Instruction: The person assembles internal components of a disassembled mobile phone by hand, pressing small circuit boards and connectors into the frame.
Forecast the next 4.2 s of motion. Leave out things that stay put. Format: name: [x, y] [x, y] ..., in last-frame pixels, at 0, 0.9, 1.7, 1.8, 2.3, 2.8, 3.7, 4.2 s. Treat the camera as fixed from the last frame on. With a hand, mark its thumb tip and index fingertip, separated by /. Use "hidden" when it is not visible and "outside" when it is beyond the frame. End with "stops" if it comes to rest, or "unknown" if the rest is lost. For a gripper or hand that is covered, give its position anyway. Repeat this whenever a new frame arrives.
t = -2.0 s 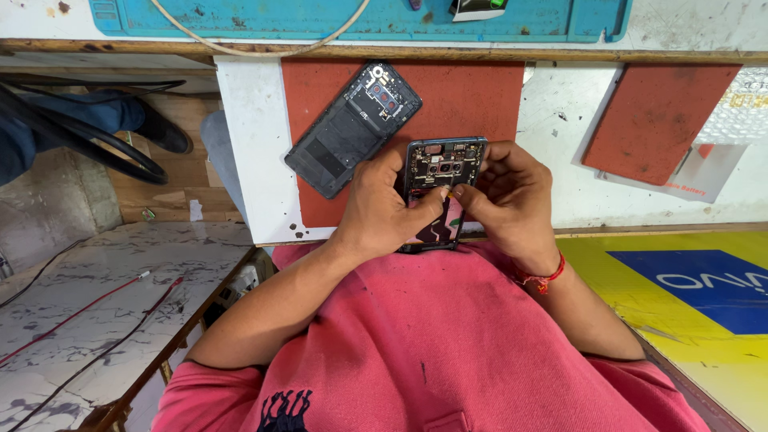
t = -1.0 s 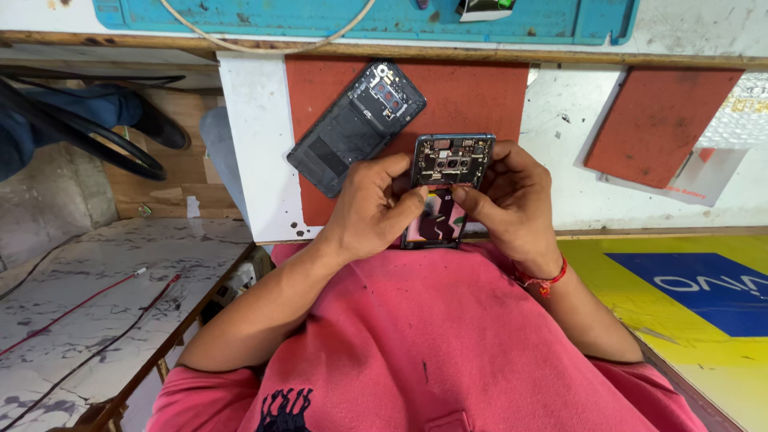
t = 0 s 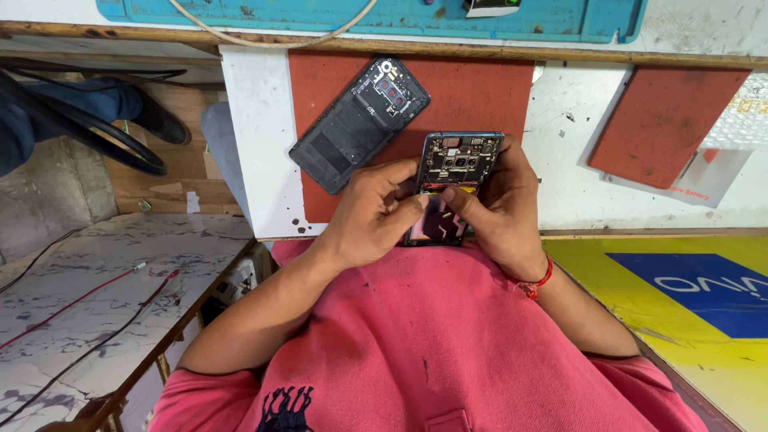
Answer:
opened smartphone with exposed circuit board: [450, 190] [447, 188] [446, 191] [448, 193] [446, 189] [468, 171] [468, 128] [470, 142]
left hand: [420, 197]/[441, 175] [417, 199]/[438, 170] [421, 196]/[431, 186] [421, 201]/[435, 184] [426, 197]/[430, 187] [448, 179]/[459, 150] [451, 142]/[461, 107] [450, 150]/[460, 126]
right hand: [447, 189]/[466, 151] [452, 204]/[487, 116] [456, 213]/[490, 115] [457, 227]/[496, 115] [437, 208]/[490, 110] [467, 172]/[526, 92] [466, 115]/[532, 30] [476, 141]/[540, 49]

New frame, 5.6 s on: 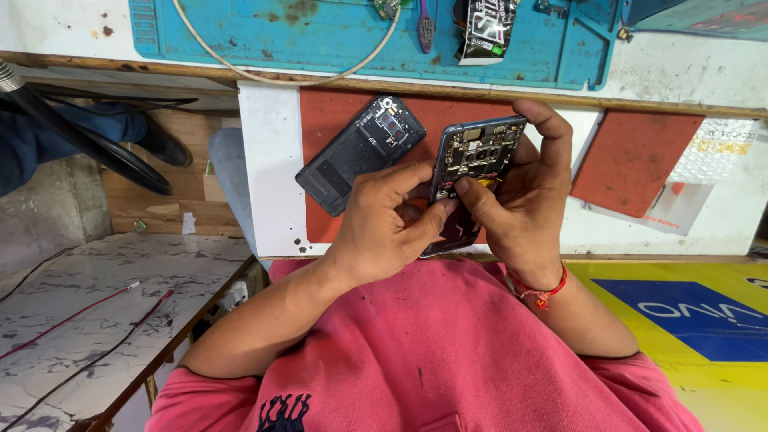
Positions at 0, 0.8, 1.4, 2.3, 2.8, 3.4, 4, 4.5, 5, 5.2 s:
opened smartphone with exposed circuit board: [468, 186] [460, 187] [439, 196] [434, 198] [429, 203] [436, 217] [435, 226] [436, 229] [436, 219] [437, 220]
left hand: [449, 201]/[454, 182] [439, 201]/[448, 181] [420, 209]/[431, 179] [415, 211]/[425, 181] [412, 208]/[421, 184] [420, 226]/[428, 203] [413, 192]/[429, 181] [415, 197]/[430, 179] [407, 218]/[425, 198] [414, 221]/[427, 204]
right hand: [462, 180]/[519, 112] [464, 182]/[513, 112] [486, 192]/[489, 119] [488, 199]/[486, 139] [473, 198]/[463, 176] [473, 187]/[466, 170] [464, 197]/[459, 169] [467, 197]/[461, 163] [441, 212]/[461, 149] [436, 210]/[459, 150]

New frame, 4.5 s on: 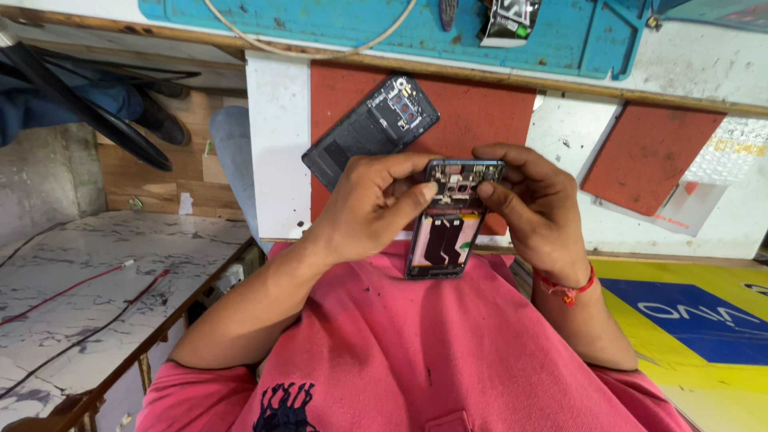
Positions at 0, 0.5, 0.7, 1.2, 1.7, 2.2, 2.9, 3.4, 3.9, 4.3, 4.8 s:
opened smartphone with exposed circuit board: [451, 218] [451, 208] [452, 209] [451, 207] [453, 208] [455, 205] [457, 205] stops
left hand: [433, 183]/[450, 165] [421, 205]/[440, 185] [429, 208]/[443, 192] [425, 199]/[438, 190] [430, 206]/[436, 196] [423, 199]/[438, 189] [426, 202]/[440, 192] [423, 203]/[434, 194] [426, 206]/[440, 190] [429, 210]/[444, 197] [430, 207]/[443, 197]
right hand: [485, 187]/[481, 150] [456, 201]/[483, 136] [451, 198]/[481, 137] [465, 195]/[469, 170] [459, 200]/[480, 155] [532, 181]/[524, 137] [495, 195]/[502, 158] [499, 202]/[518, 179] [493, 204]/[515, 173] [472, 203]/[487, 179] [486, 193]/[494, 185]

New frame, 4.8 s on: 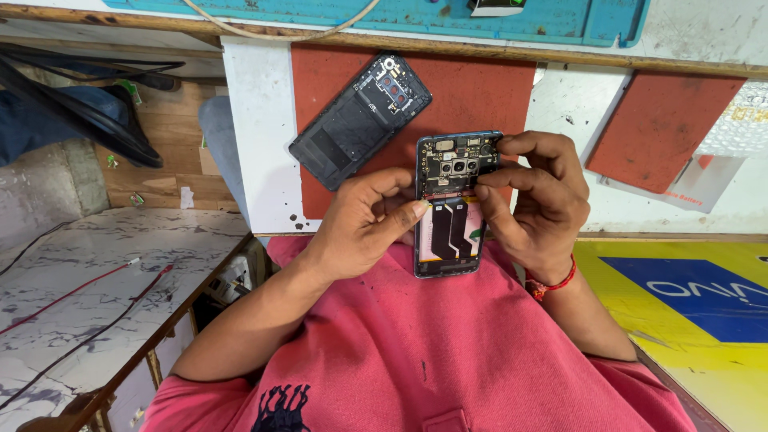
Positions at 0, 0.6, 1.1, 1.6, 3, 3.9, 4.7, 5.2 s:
left hand: [422, 204]/[436, 193] [428, 207]/[440, 195] [429, 208]/[443, 197] [431, 207]/[440, 199] [431, 178]/[431, 141] [425, 180]/[432, 142] [431, 186]/[433, 148] [432, 187]/[433, 154]
right hand: [480, 187]/[488, 179] [473, 175]/[480, 165] [467, 168]/[471, 154] [514, 157]/[538, 107] [485, 181]/[498, 132] [492, 178]/[498, 129] [483, 184]/[492, 134] [475, 183]/[493, 132]

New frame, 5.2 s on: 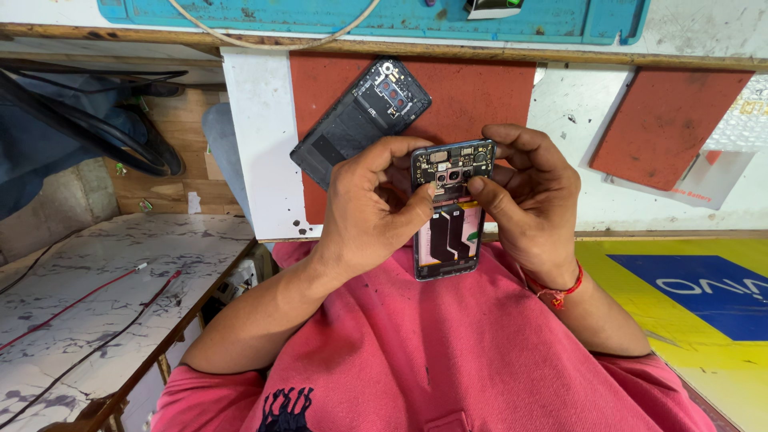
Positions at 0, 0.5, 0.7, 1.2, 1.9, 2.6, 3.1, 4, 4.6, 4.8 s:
left hand: [431, 186]/[431, 153] [432, 187]/[431, 154] [433, 188]/[432, 154] [454, 186]/[442, 155] [460, 201]/[451, 171] [459, 203]/[451, 171] [430, 196]/[434, 174] [437, 190]/[434, 174] [442, 188]/[440, 172] [442, 181]/[443, 166]
right hand: [475, 180]/[491, 128] [476, 184]/[492, 130] [473, 181]/[493, 130] [473, 181]/[495, 133] [474, 201]/[485, 169] [472, 203]/[483, 169] [475, 196]/[485, 155] [468, 183]/[485, 147] [467, 182]/[488, 143] [471, 182]/[492, 142]

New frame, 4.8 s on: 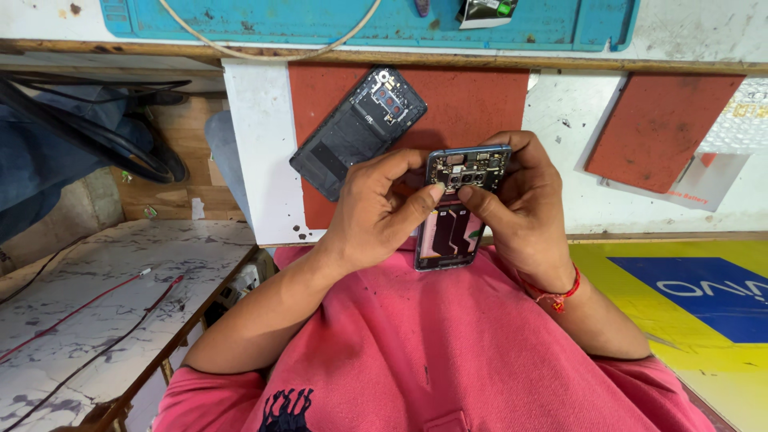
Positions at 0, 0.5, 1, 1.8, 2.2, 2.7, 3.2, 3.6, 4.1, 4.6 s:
left hand: [435, 188]/[436, 173] [443, 167]/[447, 152] [452, 176]/[452, 159] [457, 187]/[455, 169] [451, 183]/[452, 161] [444, 186]/[447, 167] [451, 184]/[453, 174] [449, 184]/[448, 177] [435, 182]/[443, 167] [436, 185]/[445, 160]
right hand: [464, 189]/[483, 149] [477, 180]/[503, 157] [471, 182]/[481, 159] [473, 184]/[477, 170] [475, 192]/[470, 174] [470, 203]/[468, 187] [490, 193]/[518, 137] [464, 183]/[491, 139] [489, 181]/[483, 131] [468, 170]/[482, 131]

